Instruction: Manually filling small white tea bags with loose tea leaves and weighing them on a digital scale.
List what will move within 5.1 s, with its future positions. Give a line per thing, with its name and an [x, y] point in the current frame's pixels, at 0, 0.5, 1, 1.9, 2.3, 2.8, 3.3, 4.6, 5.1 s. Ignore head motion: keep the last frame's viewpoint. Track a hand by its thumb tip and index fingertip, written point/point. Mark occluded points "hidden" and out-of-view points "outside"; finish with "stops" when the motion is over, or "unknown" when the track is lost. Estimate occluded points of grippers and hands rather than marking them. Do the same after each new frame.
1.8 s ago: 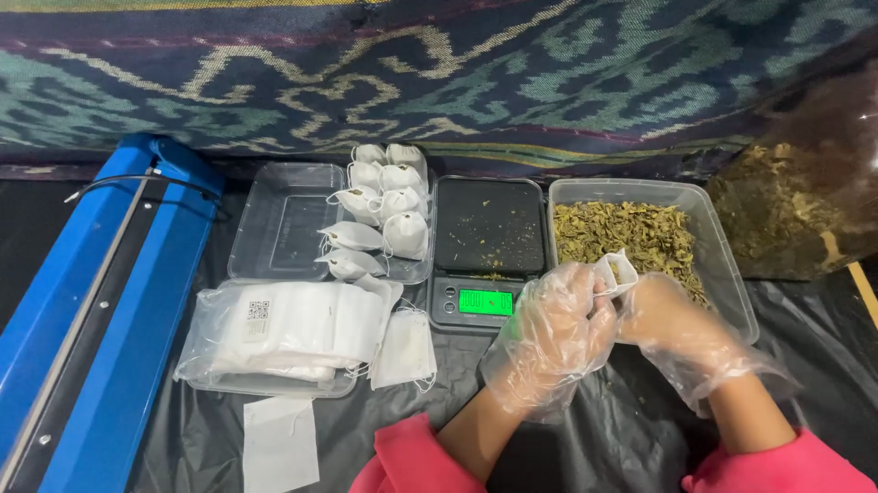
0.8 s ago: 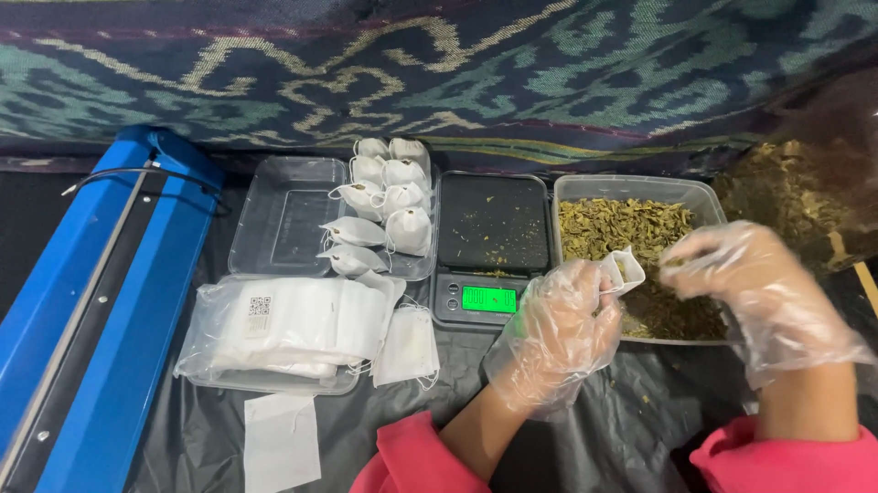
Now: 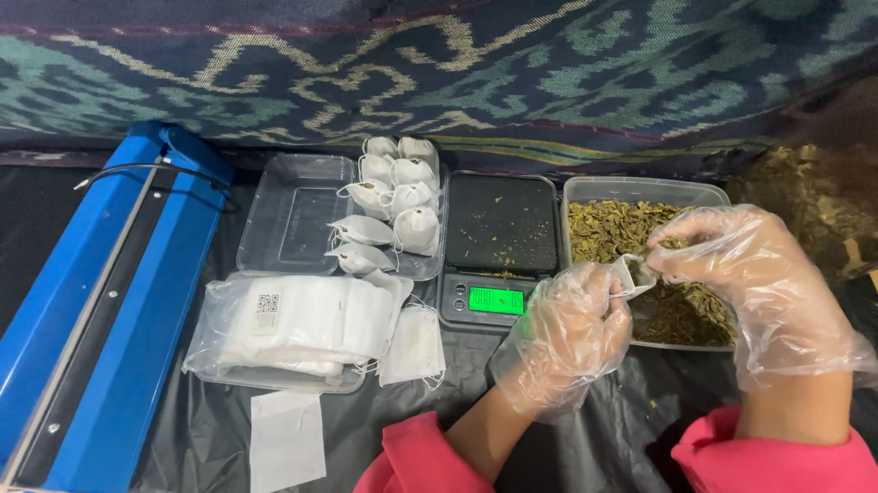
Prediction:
small white drawstring tea bag: [631, 277] [633, 277] [633, 278] [626, 277] [630, 277] [637, 279] [627, 284] [612, 286] [617, 283]
left hand: [613, 302]/[611, 299] [614, 302]/[615, 297] [613, 303]/[613, 297] [612, 305]/[610, 299] [612, 303]/[612, 297] [616, 298]/[616, 284] [606, 276]/[607, 278] [598, 274]/[602, 271] [599, 270]/[601, 278]
right hand: [653, 267]/[651, 245] [652, 265]/[653, 250] [665, 255]/[656, 247] [651, 286]/[646, 288] [656, 246]/[639, 248] [650, 271]/[642, 280] [654, 267]/[634, 269] [639, 275]/[624, 282] [647, 261]/[628, 265]

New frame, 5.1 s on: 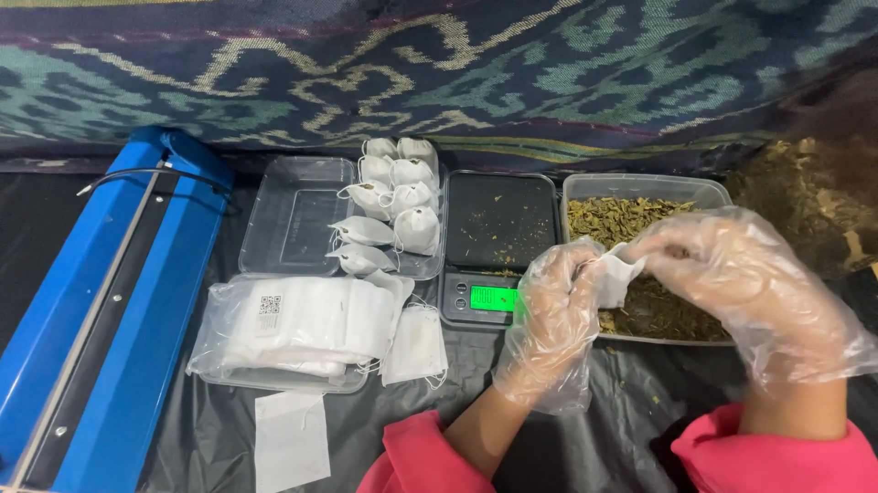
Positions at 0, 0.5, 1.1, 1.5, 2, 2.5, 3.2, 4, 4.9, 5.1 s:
small white drawstring tea bag: [616, 277] [621, 265] [619, 262] [636, 275] [640, 285] [638, 285] [637, 282] [632, 279] [595, 234] [585, 217]
left hand: [598, 263]/[599, 271] [593, 267]/[599, 258] [592, 267]/[603, 260] [610, 283]/[620, 265] [621, 291]/[625, 282] [616, 290]/[621, 279] [615, 286]/[619, 283] [610, 285]/[618, 277] [573, 230]/[567, 198] [572, 222]/[557, 190]
right hand: [646, 255]/[627, 259] [645, 297]/[623, 294] [628, 296]/[628, 290] [673, 271]/[668, 250] [673, 272]/[661, 266] [688, 261]/[647, 262] [657, 238]/[645, 238] [671, 257]/[653, 254] [617, 217]/[614, 229] [589, 208]/[599, 203]

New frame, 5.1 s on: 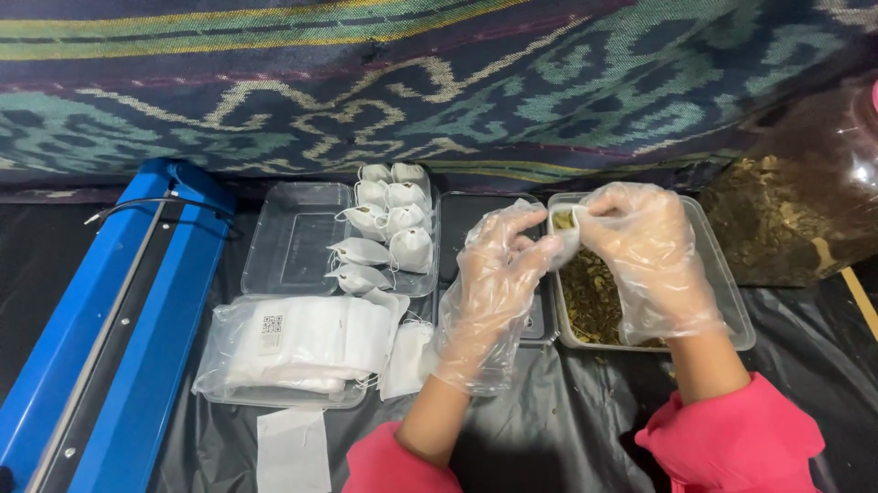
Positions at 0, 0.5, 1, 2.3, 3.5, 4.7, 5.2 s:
small white drawstring tea bag: [564, 236] [523, 223] [512, 244] [495, 239] stops
left hand: [551, 240]/[537, 211] [504, 224]/[501, 216] [492, 254]/[498, 247] [482, 265]/[484, 257] [453, 256]/[472, 250] [474, 264]/[475, 254] [475, 267]/[476, 255]
right hand: [567, 227]/[576, 222] [530, 226]/[541, 231] [537, 253]/[540, 258] [528, 261]/[527, 253] [599, 250]/[592, 252] [594, 258]/[586, 263] [591, 258]/[582, 262]

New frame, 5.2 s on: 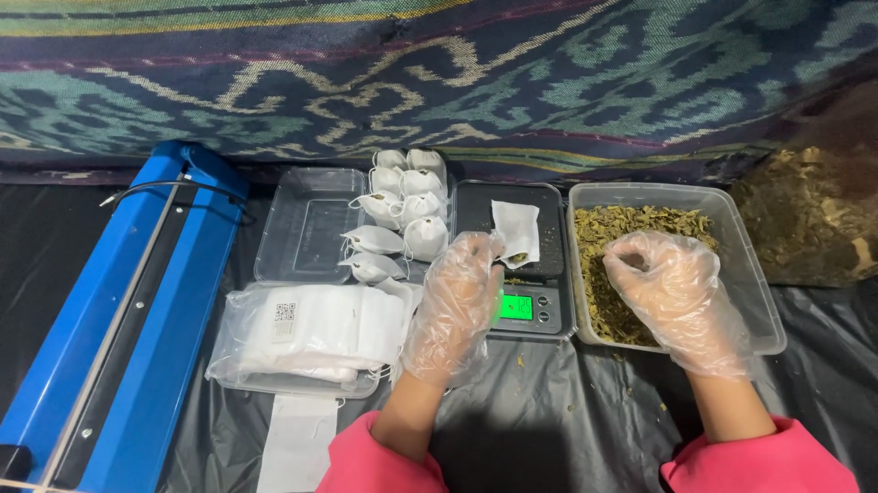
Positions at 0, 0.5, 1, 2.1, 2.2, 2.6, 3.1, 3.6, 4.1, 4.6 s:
small white drawstring tea bag: [516, 233] [542, 235] [620, 257] [602, 244] [602, 246] [607, 252] [615, 257] [611, 255] [611, 261] [604, 249]
left hand: [495, 261]/[495, 248] [531, 266]/[530, 236] [585, 255]/[605, 236] [565, 254]/[581, 247] [566, 251]/[584, 240] [580, 274]/[600, 241] [580, 280]/[604, 256] [579, 279]/[604, 256] [585, 278]/[599, 267] [580, 261]/[589, 257]
right hand: [617, 256]/[607, 259] [614, 244]/[618, 231] [650, 259]/[640, 255] [668, 268]/[663, 240] [658, 252]/[651, 233] [610, 260]/[599, 252] [612, 265]/[615, 264] [661, 268]/[623, 264] [603, 269]/[623, 272] [657, 267]/[642, 254]

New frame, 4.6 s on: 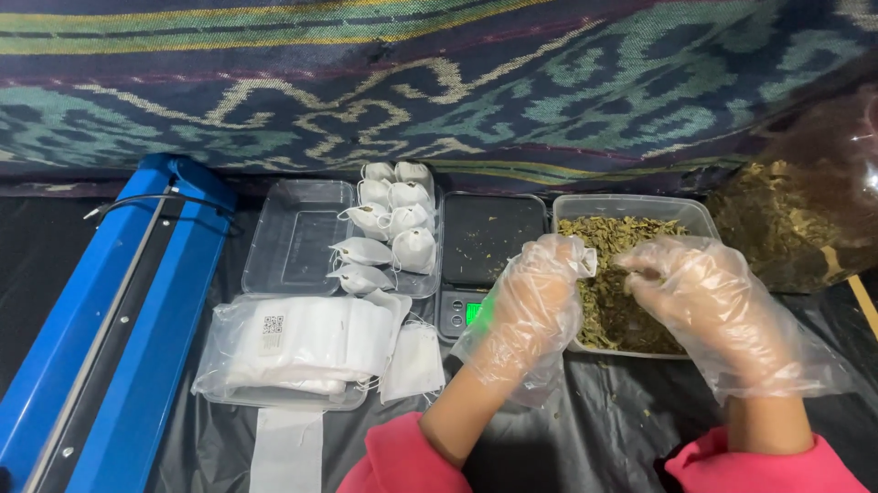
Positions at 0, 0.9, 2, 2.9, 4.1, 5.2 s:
small white drawstring tea bag: [584, 262] [514, 228] [507, 249] [507, 249] [588, 254] [612, 261]
left hand: [562, 273]/[570, 269] [497, 225]/[494, 235] [476, 278]/[482, 257] [473, 281]/[483, 253] [552, 257]/[555, 253] [571, 284]/[587, 246]
right hand: [634, 279]/[620, 266] [522, 226]/[541, 235] [545, 268]/[548, 253] [547, 256]/[554, 260] [609, 245]/[617, 257] [638, 263]/[634, 256]

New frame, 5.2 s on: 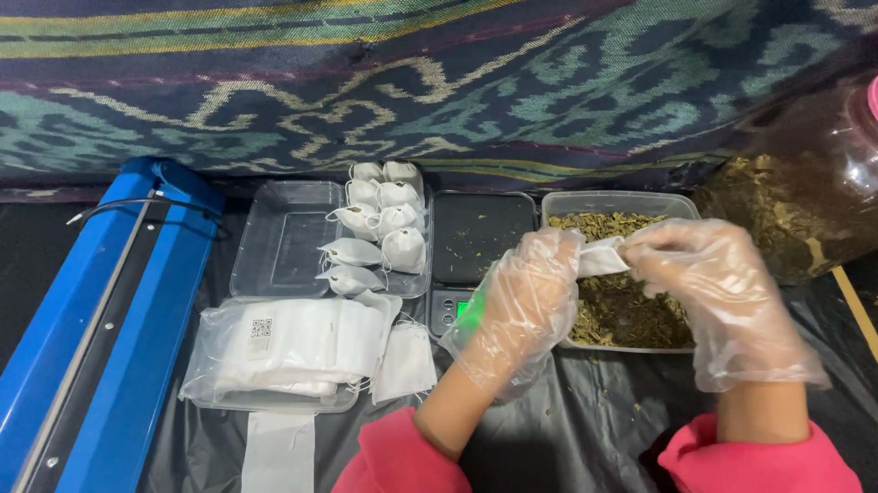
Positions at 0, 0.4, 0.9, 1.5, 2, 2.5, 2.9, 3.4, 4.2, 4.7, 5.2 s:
small white drawstring tea bag: [601, 257] [586, 246] [556, 244] [494, 217] [488, 239] [488, 239] [488, 239] [488, 239] [522, 232] [585, 244] [586, 244]
left hand: [561, 280]/[576, 242] [543, 273]/[559, 227] [530, 265]/[536, 215] [489, 220]/[489, 219] [480, 271]/[474, 262] [453, 264]/[462, 252] [460, 255]/[464, 268] [473, 261]/[462, 249] [512, 249]/[498, 236] [587, 269]/[562, 224] [571, 274]/[572, 236]
right hand: [627, 259]/[622, 252] [641, 253]/[630, 231] [583, 248]/[582, 255] [509, 225]/[515, 228] [522, 258]/[523, 252] [540, 256]/[544, 259] [541, 255]/[546, 254] [540, 255]/[545, 248] [533, 267]/[541, 223] [576, 248]/[592, 230] [622, 259]/[633, 224]

